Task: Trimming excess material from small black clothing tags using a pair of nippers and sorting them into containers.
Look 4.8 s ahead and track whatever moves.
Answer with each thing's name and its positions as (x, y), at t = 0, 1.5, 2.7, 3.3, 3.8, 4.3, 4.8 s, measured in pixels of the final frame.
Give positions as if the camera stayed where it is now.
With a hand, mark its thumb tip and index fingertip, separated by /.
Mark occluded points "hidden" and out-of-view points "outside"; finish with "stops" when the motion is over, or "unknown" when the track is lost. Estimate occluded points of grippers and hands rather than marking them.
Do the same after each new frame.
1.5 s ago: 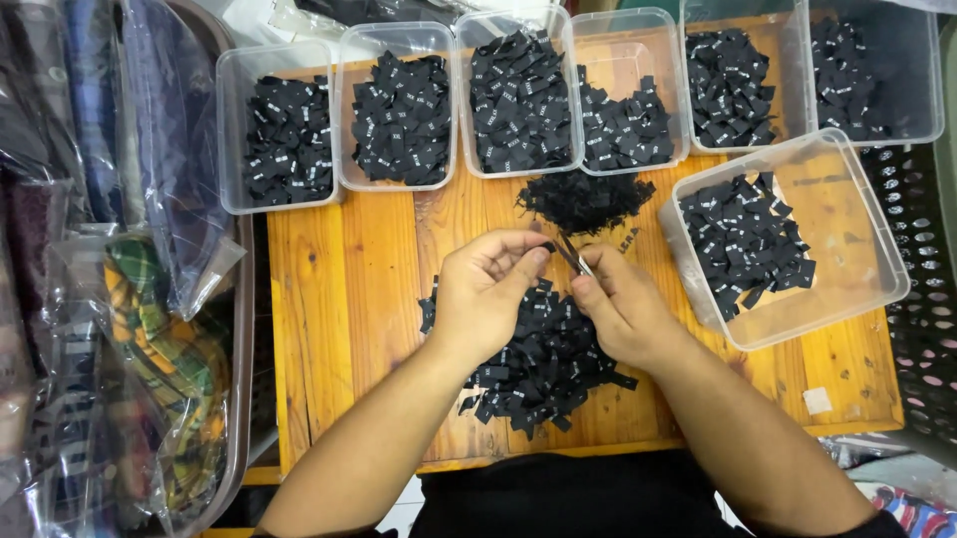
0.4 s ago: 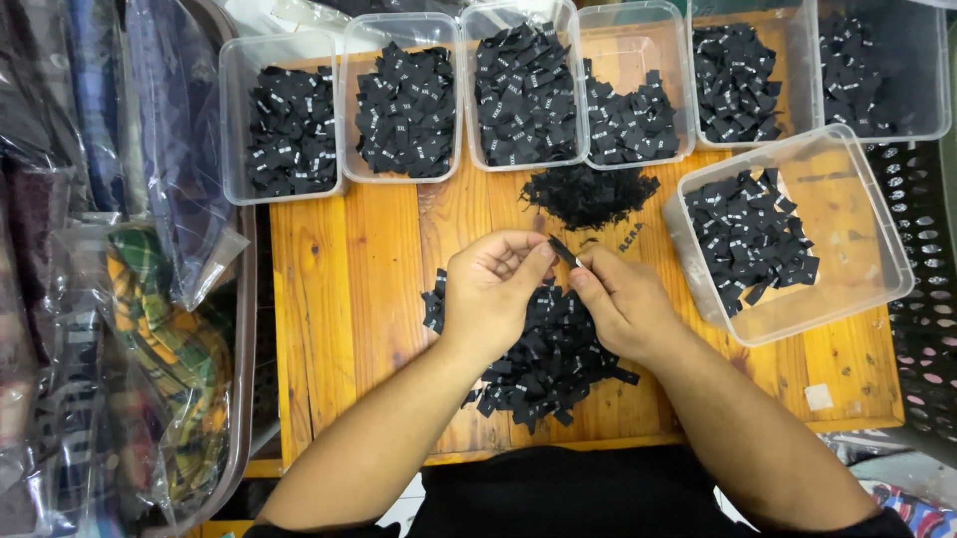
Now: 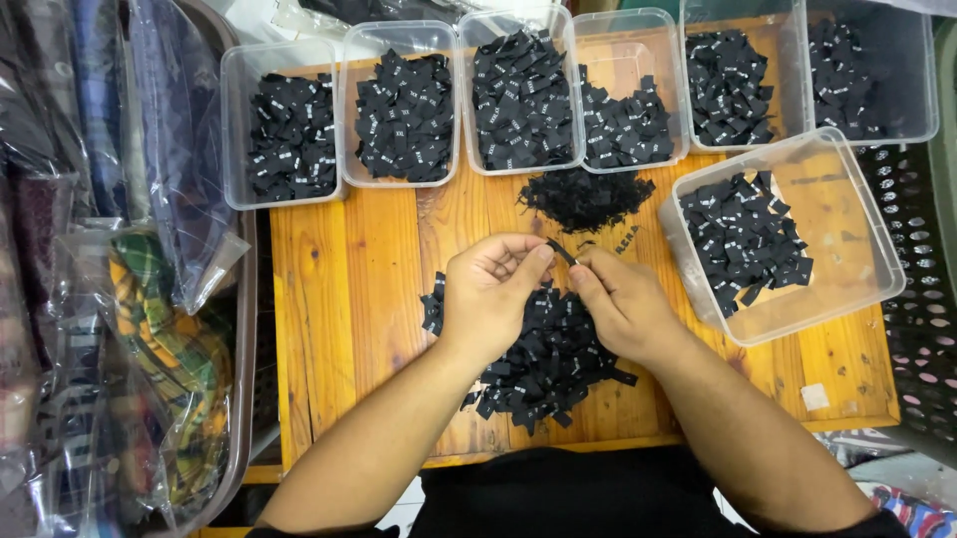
black and silver nippers: (567, 256) (581, 251) (570, 258) (553, 237) (617, 232) (581, 245) (591, 248)
left hand: (546, 250)/(547, 242) (543, 251)/(546, 239) (546, 258)/(548, 252) (701, 300)/(724, 290) (623, 201)/(644, 181) (469, 256)/(473, 244) (453, 253)/(465, 239)
right hand: (581, 265)/(573, 285) (600, 258)/(576, 276) (583, 261)/(579, 284) (603, 263)/(596, 265) (611, 247)/(607, 243) (581, 260)/(597, 272) (589, 264)/(611, 270)

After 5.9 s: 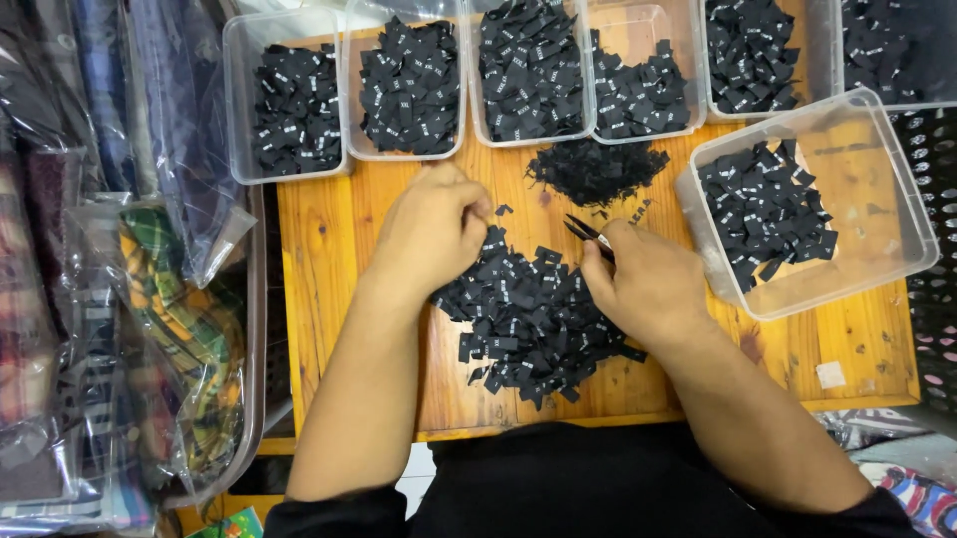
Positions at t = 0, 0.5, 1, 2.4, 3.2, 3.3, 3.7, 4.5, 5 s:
black and silver nippers: (589, 235) (585, 235) (581, 236) (587, 284) (642, 223) (638, 225) (618, 236) (643, 221) (619, 223)
small black clothing tag: hidden hidden hidden (532, 216) (535, 235) (543, 235) (578, 237) (581, 227) (563, 209)
left hand: (479, 214)/(487, 215) (470, 232)/(489, 217) (488, 231)/(491, 228) (515, 214)/(521, 202) (519, 237)/(539, 222) (515, 246)/(536, 234) (566, 235)/(568, 216) (581, 230)/(587, 210) (560, 211)/(561, 197)
right hand: (586, 248)/(612, 257) (581, 249)/(603, 246) (578, 248)/(598, 244) (558, 287)/(548, 261) (609, 222)/(609, 217) (607, 225)/(608, 221) (586, 240)/(590, 235) (598, 227)/(599, 215) (603, 220)/(597, 206)

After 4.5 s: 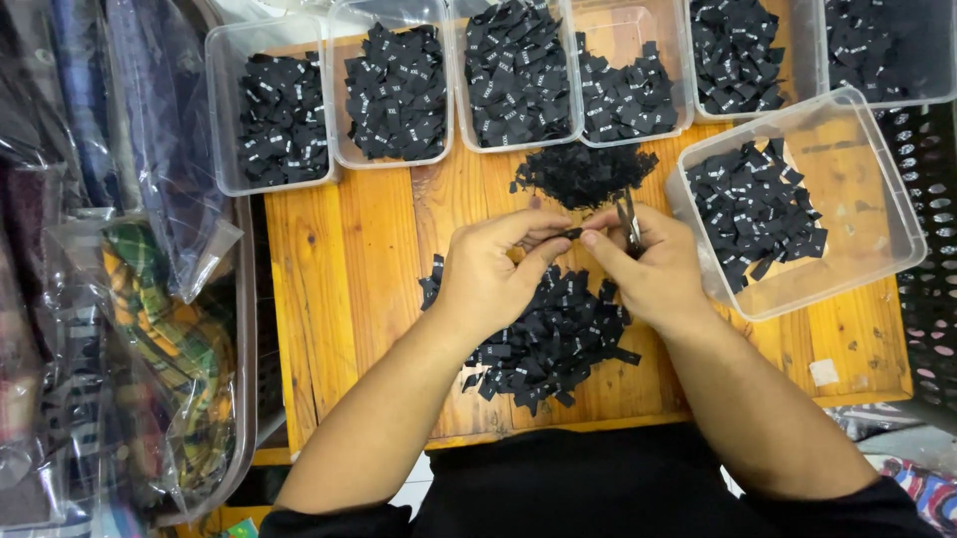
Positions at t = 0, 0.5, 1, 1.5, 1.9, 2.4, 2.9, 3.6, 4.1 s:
black and silver nippers: (631, 226) (607, 228) (585, 233) (578, 234) (575, 233) (576, 233) (577, 233) (579, 234) (581, 226)
small black clothing tag: (570, 233) (550, 216) (547, 212) (551, 217) stops
left hand: (569, 237)/(574, 217) (547, 218)/(548, 204) (545, 215)/(545, 203) (550, 221)/(551, 209) (548, 221)/(549, 209) (552, 225)/(553, 213) (554, 221)/(554, 209) (556, 226)/(557, 218) (553, 222)/(555, 210)

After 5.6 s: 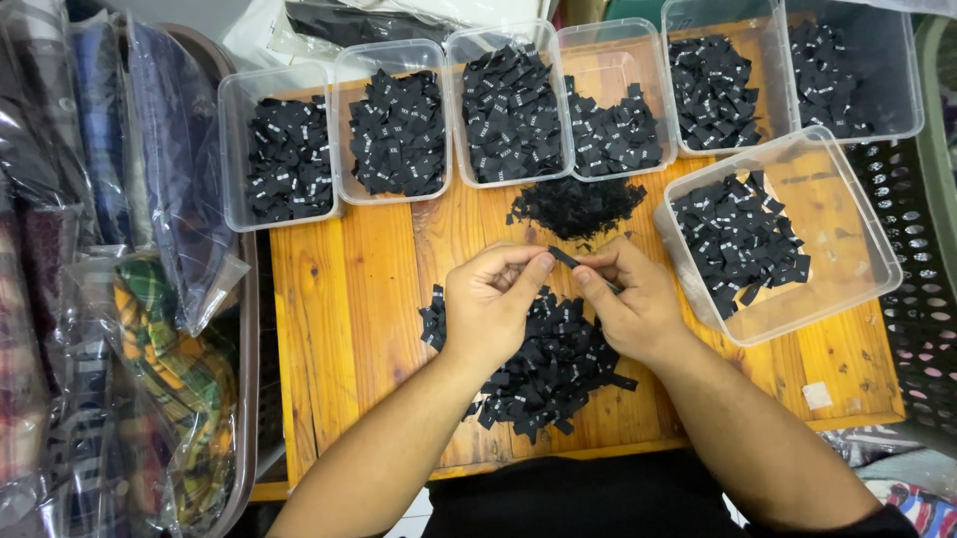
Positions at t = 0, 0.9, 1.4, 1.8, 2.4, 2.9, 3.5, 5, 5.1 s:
black and silver nippers: (570, 262) (567, 260) (567, 260) (579, 244) (559, 244) (618, 233) (617, 235) (571, 248) (571, 249)
left hand: (549, 259)/(547, 247) (544, 255)/(547, 248) (545, 259)/(549, 251) (553, 255)/(556, 241) (703, 219)/(683, 213) (526, 264)/(538, 276) (537, 296)/(539, 282) (545, 233)/(549, 226) (547, 237)/(551, 229)
right hand: (581, 267)/(578, 265) (578, 267)/(573, 260) (579, 266)/(574, 262) (584, 251)/(582, 243) (597, 252)/(602, 234) (619, 234)/(624, 223) (622, 236)/(623, 226) (581, 257)/(575, 248) (580, 257)/(575, 247)

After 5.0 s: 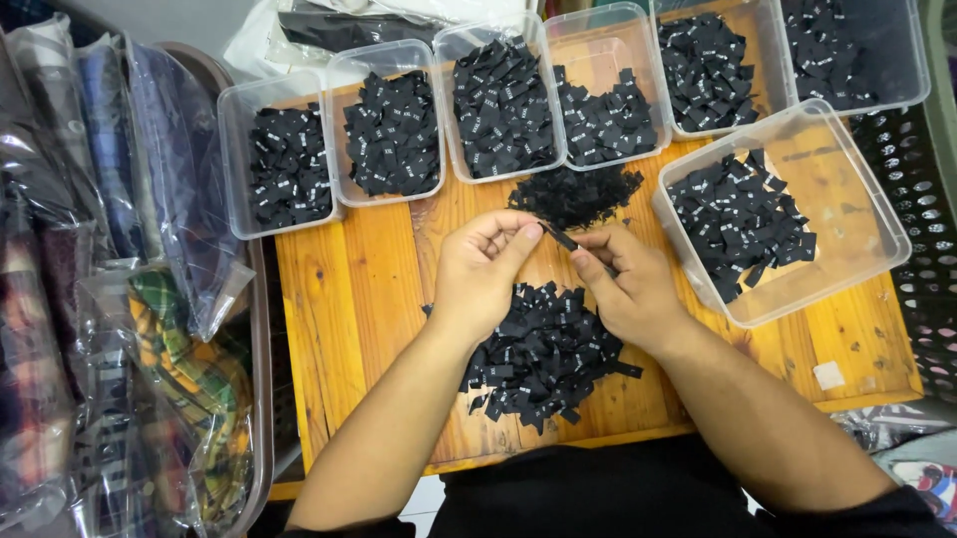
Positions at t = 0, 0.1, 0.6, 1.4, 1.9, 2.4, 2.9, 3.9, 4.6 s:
black and silver nippers: (567, 241) (567, 241) (569, 242) (577, 231) (568, 236) (569, 234) (593, 240) (581, 242) (614, 219)
small black clothing tag: hidden hidden hidden hidden hidden hidden hidden (533, 263) (579, 232)
left hand: (538, 227)/(541, 219) (540, 230)/(543, 223) (545, 236)/(549, 229) (539, 235)/(540, 216) (537, 231)/(527, 222) (599, 259)/(591, 231) (603, 221)/(623, 211) (527, 262)/(529, 256) (571, 247)/(563, 235)
right hand: (577, 249)/(570, 240) (576, 248)/(570, 239) (578, 250)/(572, 241) (593, 235)/(583, 229) (585, 241)/(571, 235) (583, 242)/(587, 222) (592, 252)/(588, 235) (578, 248)/(574, 234) (619, 231)/(596, 217)

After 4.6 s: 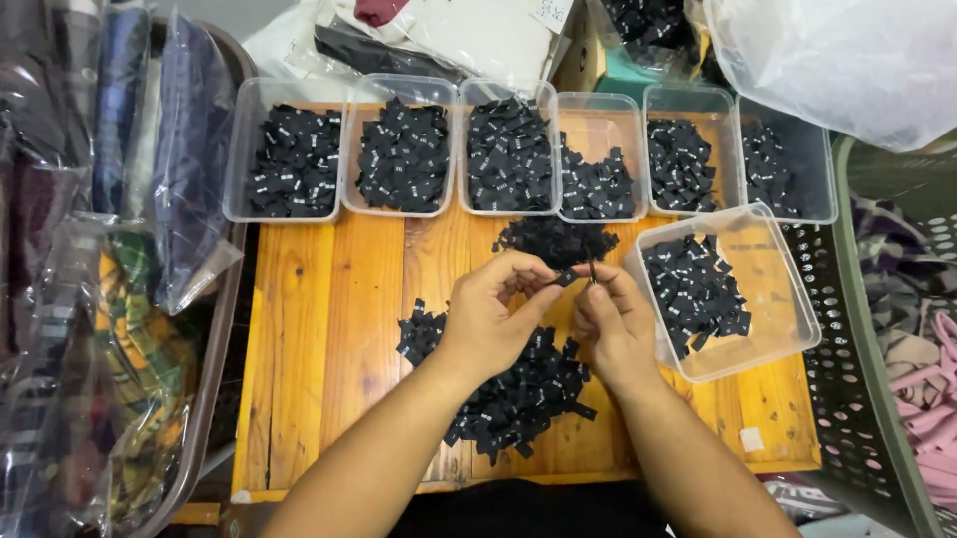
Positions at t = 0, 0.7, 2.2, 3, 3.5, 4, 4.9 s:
black and silver nippers: (592, 273) (607, 276) (580, 293) (558, 287) (556, 287) stops
small black clothing tag: (564, 278) (538, 265) (538, 273) (532, 268) (539, 274) (539, 276) (545, 281)
left hand: (560, 289)/(556, 276) (538, 270)/(540, 261) (539, 279)/(544, 269) (528, 274)/(532, 261) (538, 277)/(538, 263) (540, 278)/(540, 264) (545, 286)/(546, 275)
right hand: (596, 285)/(576, 269) (585, 279)/(583, 277) (567, 292)/(562, 281) (567, 297)/(564, 279) (568, 300)/(563, 287) (570, 303)/(569, 296) (569, 304)/(573, 301)

